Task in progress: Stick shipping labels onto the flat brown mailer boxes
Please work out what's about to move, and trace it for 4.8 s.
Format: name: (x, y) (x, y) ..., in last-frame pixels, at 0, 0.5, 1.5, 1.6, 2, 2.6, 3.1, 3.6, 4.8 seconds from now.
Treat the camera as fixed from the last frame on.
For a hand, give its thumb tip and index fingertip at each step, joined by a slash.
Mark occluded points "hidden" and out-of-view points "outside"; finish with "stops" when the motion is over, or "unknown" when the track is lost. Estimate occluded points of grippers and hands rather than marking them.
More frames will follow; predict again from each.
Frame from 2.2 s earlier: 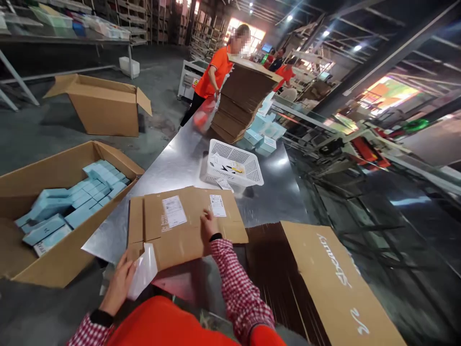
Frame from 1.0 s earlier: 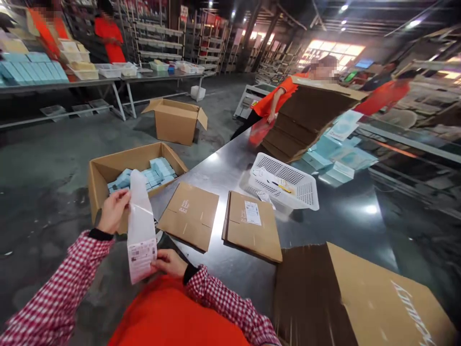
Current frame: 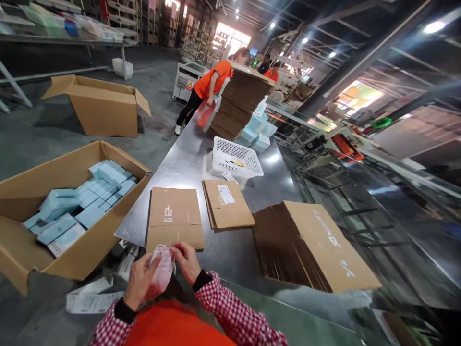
strip of shipping labels on backing paper: (158, 277) (169, 273) (164, 255) (169, 253) (185, 246) (164, 257) (161, 252) (165, 259) (165, 254)
small flat brown mailer box: (175, 219) (175, 219) (176, 219) (186, 219) (229, 205) stops
small flat brown mailer box: hidden hidden hidden (180, 214) (180, 214) (180, 214) (180, 214) (180, 214) (189, 218)
white shipping label: (161, 263) (175, 209) (179, 208) (186, 206) (225, 198) stops
white shipping label: hidden hidden hidden hidden hidden hidden (174, 230) (178, 209) (187, 208)
left hand: (160, 255)/(160, 259) (165, 253)/(166, 256) (161, 246)/(160, 249) (165, 246)/(165, 249) (174, 248)/(182, 243) (164, 259)/(163, 253) (163, 244)/(162, 247) (162, 254)/(161, 257) (160, 244)/(161, 249)
right hand: (173, 246)/(172, 250) (176, 206)/(177, 195) (202, 221)/(203, 215) (214, 215)/(213, 209) (202, 247)/(192, 221) (169, 265)/(164, 254) (183, 216)/(179, 222) (179, 210)/(181, 202) (208, 208)/(208, 199)

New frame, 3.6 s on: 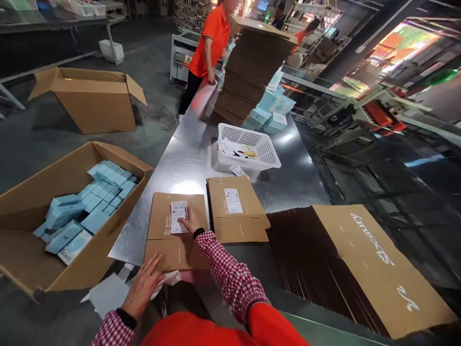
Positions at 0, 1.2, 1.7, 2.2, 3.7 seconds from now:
strip of shipping labels on backing paper: (166, 281) (164, 277) (159, 269) (141, 300) (157, 271)
small flat brown mailer box: (177, 232) (191, 231) (173, 234) (234, 226) (229, 217)
white shipping label: (179, 217) (189, 214) (175, 218) (228, 211) (223, 208)
left hand: (161, 277)/(161, 278) (157, 267)/(161, 269) (150, 259)/(153, 259) (136, 290)/(142, 289) (142, 290)/(145, 290)
right hand: (179, 219)/(181, 209) (213, 215)/(213, 202) (197, 225)/(199, 210) (227, 212)/(228, 200) (175, 212)/(178, 206)

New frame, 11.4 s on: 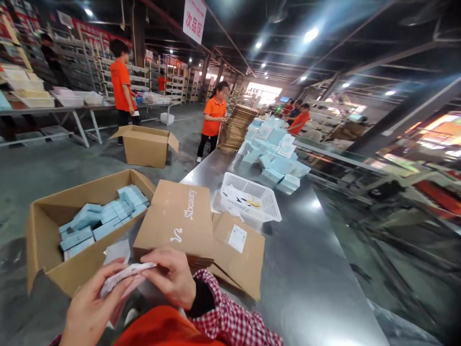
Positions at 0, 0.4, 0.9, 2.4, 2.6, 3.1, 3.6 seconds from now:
strip of shipping labels on backing paper: (126, 278) (140, 267) (146, 268) (148, 276) (149, 267) (130, 269) (142, 260)
flat brown Sbeauty mailer box: (179, 219) (179, 219) (179, 219) (260, 240) (240, 249) (232, 253) (232, 253)
white shipping label: (130, 274) (146, 261) (188, 196) (266, 224) (242, 236) (229, 239) (229, 239)
white shipping label: hidden hidden hidden hidden hidden (140, 273) (143, 258)
left hand: (130, 277)/(125, 265) (131, 267)/(142, 251) (144, 257)/(156, 259) (138, 266)/(148, 261) (135, 260)/(149, 254) (98, 257)/(99, 230) (141, 259)/(137, 247)
right hand: (142, 273)/(139, 263) (181, 251)/(175, 248) (187, 197)/(193, 187) (289, 266)/(287, 260) (268, 259)/(270, 256) (146, 275)/(142, 270) (155, 259)/(153, 251)

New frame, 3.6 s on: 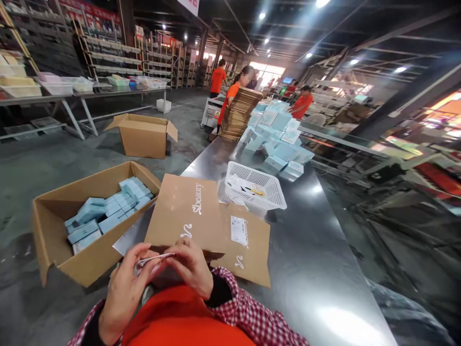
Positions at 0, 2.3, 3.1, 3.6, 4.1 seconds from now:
strip of shipping labels on backing paper: (154, 259) hidden (154, 271) (161, 255) (168, 254)
flat brown Sbeauty mailer box: (187, 212) (267, 235) (246, 241) stops
white shipping label: (156, 258) (272, 222) (239, 228) stops
white shipping label: hidden hidden (155, 264) (163, 248) (187, 226)
right hand: (168, 258)/(165, 250) (301, 251)/(297, 247) (169, 279)/(165, 273) (172, 257)/(172, 242) (203, 208)/(197, 211)

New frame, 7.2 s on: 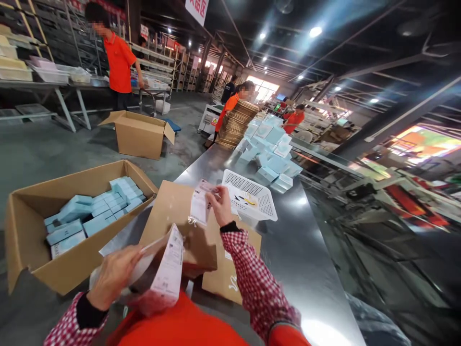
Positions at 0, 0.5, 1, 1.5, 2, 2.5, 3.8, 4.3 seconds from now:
strip of shipping labels on backing paper: (162, 269) (170, 262) (142, 271) (156, 283) (161, 269) (160, 272) (156, 272) (163, 282)
flat brown Sbeauty mailer box: (180, 224) (180, 224) (181, 225) (245, 243) (246, 263) stops
flat brown Sbeauty mailer box: hidden hidden hidden (182, 223) (182, 223) (182, 223) (182, 223) (208, 233)
white shipping label: (201, 202) (185, 207) (184, 208) (247, 226) (232, 243) (232, 243) (232, 243) hidden
white shipping label: hidden hidden hidden hidden hidden (160, 268) (185, 207) (206, 215)
left hand: (144, 253)/(148, 248) (153, 252)/(161, 245) (137, 254)/(144, 246) (150, 264)/(158, 255) (152, 233)/(157, 220) (160, 271)/(159, 256) (151, 255)/(158, 254) (156, 267)/(160, 267)
right hand: (206, 195)/(213, 193) (180, 207)/(189, 190) (212, 211)/(211, 213) (274, 261)/(271, 251) (171, 302)/(174, 248) (170, 271)/(165, 261) (187, 201)/(189, 193) (237, 240)/(234, 238)

